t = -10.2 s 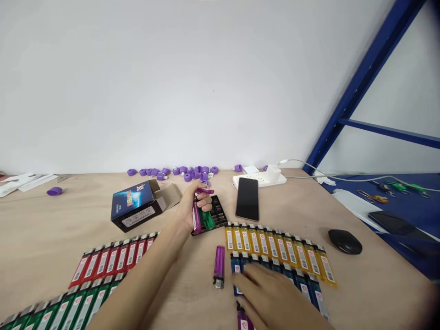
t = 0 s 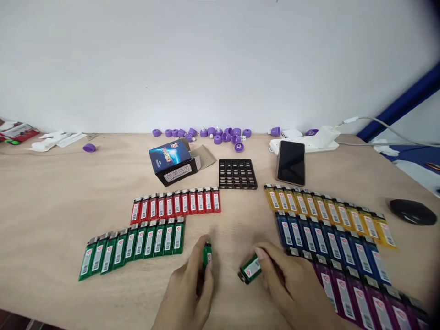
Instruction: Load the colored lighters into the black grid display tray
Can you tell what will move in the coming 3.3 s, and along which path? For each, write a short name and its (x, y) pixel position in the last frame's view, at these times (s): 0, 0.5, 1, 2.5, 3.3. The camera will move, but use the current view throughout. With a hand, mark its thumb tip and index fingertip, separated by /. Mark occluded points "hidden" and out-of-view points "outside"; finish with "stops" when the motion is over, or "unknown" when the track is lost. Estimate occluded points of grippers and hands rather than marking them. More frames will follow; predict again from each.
green lighter: (208, 260) (202, 253) (194, 250) (189, 237) hidden
green lighter: (252, 269) (244, 268) hidden (198, 236) (199, 234)
left hand: (213, 264)/(210, 234) (214, 276)/(213, 247) (204, 270)/(206, 248) (179, 262)/(190, 240) unknown
right hand: (255, 252)/(251, 265) (257, 271)/(259, 274) unknown

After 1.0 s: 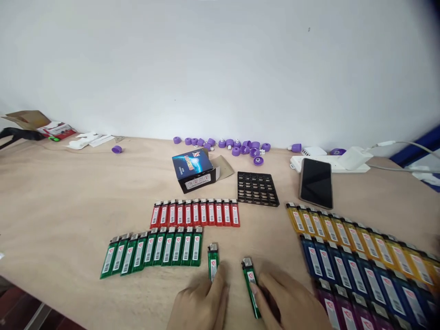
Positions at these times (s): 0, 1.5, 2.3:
green lighter: (213, 264) (206, 248) hidden
left hand: (225, 288)/(225, 264) (194, 274)/(207, 251) unknown

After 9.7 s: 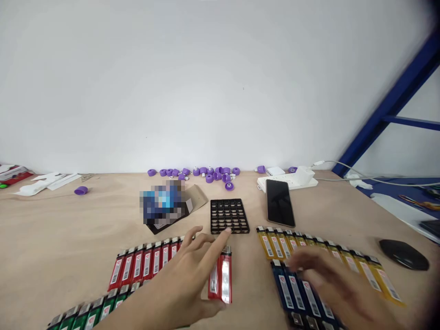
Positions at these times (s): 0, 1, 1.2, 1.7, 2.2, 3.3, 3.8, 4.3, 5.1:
red lighter: (226, 277) (228, 287) (219, 274) (253, 245) (216, 220) (212, 226) stops
red lighter: (214, 279) (212, 283) (205, 271) (224, 281) (210, 249) (221, 288) (235, 267) (272, 236) (211, 232)
black grid display tray: (229, 215) (229, 215) (229, 215) (229, 215) (229, 215) (229, 215) (229, 215) (229, 215) (222, 233)
left hand: (220, 307)/(230, 228) (235, 267)/(234, 270) (224, 255)/(227, 264) (212, 285)/(224, 259) (200, 256)/(208, 231) (235, 307)/(234, 319) (230, 296)/(237, 287) (221, 268)/(229, 248) (222, 305)/(230, 270)
right hand: (287, 275)/(274, 259) (207, 294)/(201, 279) (216, 286)/(222, 300) (249, 250)/(250, 252) (217, 223)/(218, 226) (229, 246)/(223, 246) (246, 257)/(244, 265) (284, 223)/(283, 227) (213, 227)/(210, 228)

